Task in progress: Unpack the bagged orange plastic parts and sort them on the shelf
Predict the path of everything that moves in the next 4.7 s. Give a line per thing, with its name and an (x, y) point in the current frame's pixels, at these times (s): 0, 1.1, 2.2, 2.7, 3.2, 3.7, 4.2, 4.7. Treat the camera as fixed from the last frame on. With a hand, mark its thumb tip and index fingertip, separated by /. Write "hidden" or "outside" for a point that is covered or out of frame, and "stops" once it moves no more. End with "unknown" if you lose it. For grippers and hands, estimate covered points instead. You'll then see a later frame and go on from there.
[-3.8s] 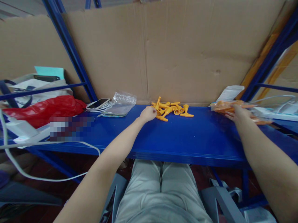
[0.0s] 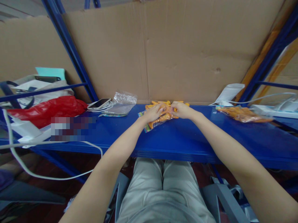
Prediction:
clear plastic parts bag with colorful header: (159, 116) (164, 115) (164, 115) (165, 118) (163, 104) (164, 105) (166, 104) (167, 99)
right hand: (171, 112)/(172, 113) (181, 106)/(178, 107) (182, 105)/(179, 102) (182, 99)/(178, 102) (174, 100)/(172, 102) (172, 102)/(173, 99) (175, 101)/(176, 98) (178, 96)/(176, 93)

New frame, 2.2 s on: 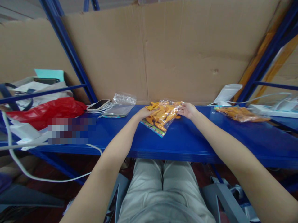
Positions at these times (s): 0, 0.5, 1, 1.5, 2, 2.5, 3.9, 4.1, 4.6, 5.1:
clear plastic parts bag with colorful header: (163, 116) (164, 119) (162, 104) (163, 106) (165, 105) (166, 100) (168, 91) (169, 89) (166, 91) (169, 84)
right hand: (181, 106)/(178, 103) (181, 99)/(177, 102) (173, 101)/(171, 102) (171, 102)/(172, 100) (174, 101)/(175, 99) (176, 96)/(175, 94) (179, 82)/(177, 81) (182, 74)/(179, 74) (175, 81)/(176, 78) (187, 87)/(184, 94)

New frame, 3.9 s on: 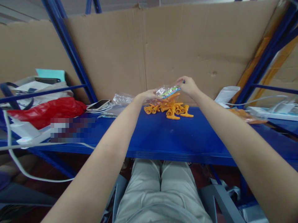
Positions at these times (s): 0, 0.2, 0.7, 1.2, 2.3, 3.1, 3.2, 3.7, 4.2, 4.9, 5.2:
clear plastic parts bag with colorful header: (167, 92) (168, 90) (165, 92) (168, 86) (173, 107) (177, 103) (177, 104) (171, 103) (168, 108) (171, 110) (171, 111)
left hand: (164, 99)/(164, 94) (164, 98)/(164, 92) (157, 91)/(158, 91) (151, 87)/(153, 88) (158, 103)/(157, 101) (163, 107)/(161, 110) (162, 107)/(161, 109) (159, 105)/(157, 107) (155, 98)/(156, 102) (159, 106)/(158, 105) (158, 106)/(153, 94)
right hand: (178, 83)/(176, 82) (181, 76)/(178, 75) (174, 83)/(175, 79) (185, 89)/(182, 95) (188, 99)/(189, 101) (194, 97)/(194, 100) (193, 96)/(194, 100) (183, 99)/(183, 104) (180, 97)/(179, 101) (182, 97)/(180, 102) (182, 100)/(183, 98)

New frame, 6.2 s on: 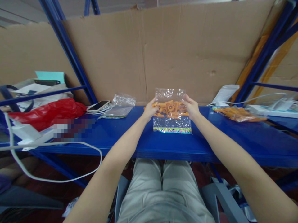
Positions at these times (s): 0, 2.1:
clear plastic parts bag with colorful header: (172, 111) (175, 103)
left hand: (159, 110)/(157, 97) (166, 108)/(163, 97)
right hand: (181, 102)/(183, 92) (185, 99)/(196, 86)

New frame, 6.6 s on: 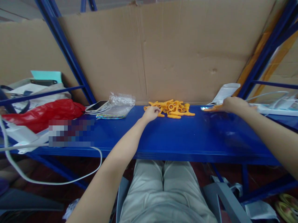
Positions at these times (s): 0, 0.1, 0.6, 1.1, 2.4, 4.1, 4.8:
clear plastic bag of orange parts: (223, 108) (219, 107) (189, 90) (157, 111) (159, 111) (167, 112) (169, 106)
left hand: (156, 111)/(161, 113) (157, 111)/(161, 113) (157, 104)/(159, 103) (151, 102)/(149, 95) (158, 110)/(154, 107) (157, 111)/(152, 113) (159, 103)/(157, 104)
right hand: (214, 109)/(224, 106) (212, 107)/(223, 105) (194, 92)/(195, 88) (164, 115)/(160, 112) (173, 110)/(175, 112) (182, 106)/(180, 103) (187, 96)/(182, 98)

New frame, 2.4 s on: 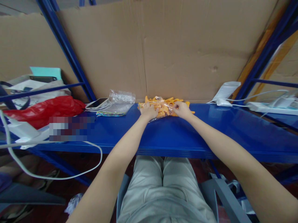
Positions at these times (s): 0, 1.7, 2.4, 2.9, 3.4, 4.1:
clear plastic bag of orange parts: (159, 109) (167, 110) (169, 104) (168, 100) stops
left hand: (158, 108)/(154, 105) (157, 108)/(151, 110) (158, 101)/(157, 101) (154, 99)/(155, 99) (159, 100)/(159, 99) (158, 101)/(160, 102)
right hand: (173, 108)/(174, 110) (181, 103)/(180, 101) (187, 94)/(182, 96) (169, 106)/(167, 103) (173, 99)/(174, 96) (177, 96)/(177, 99)

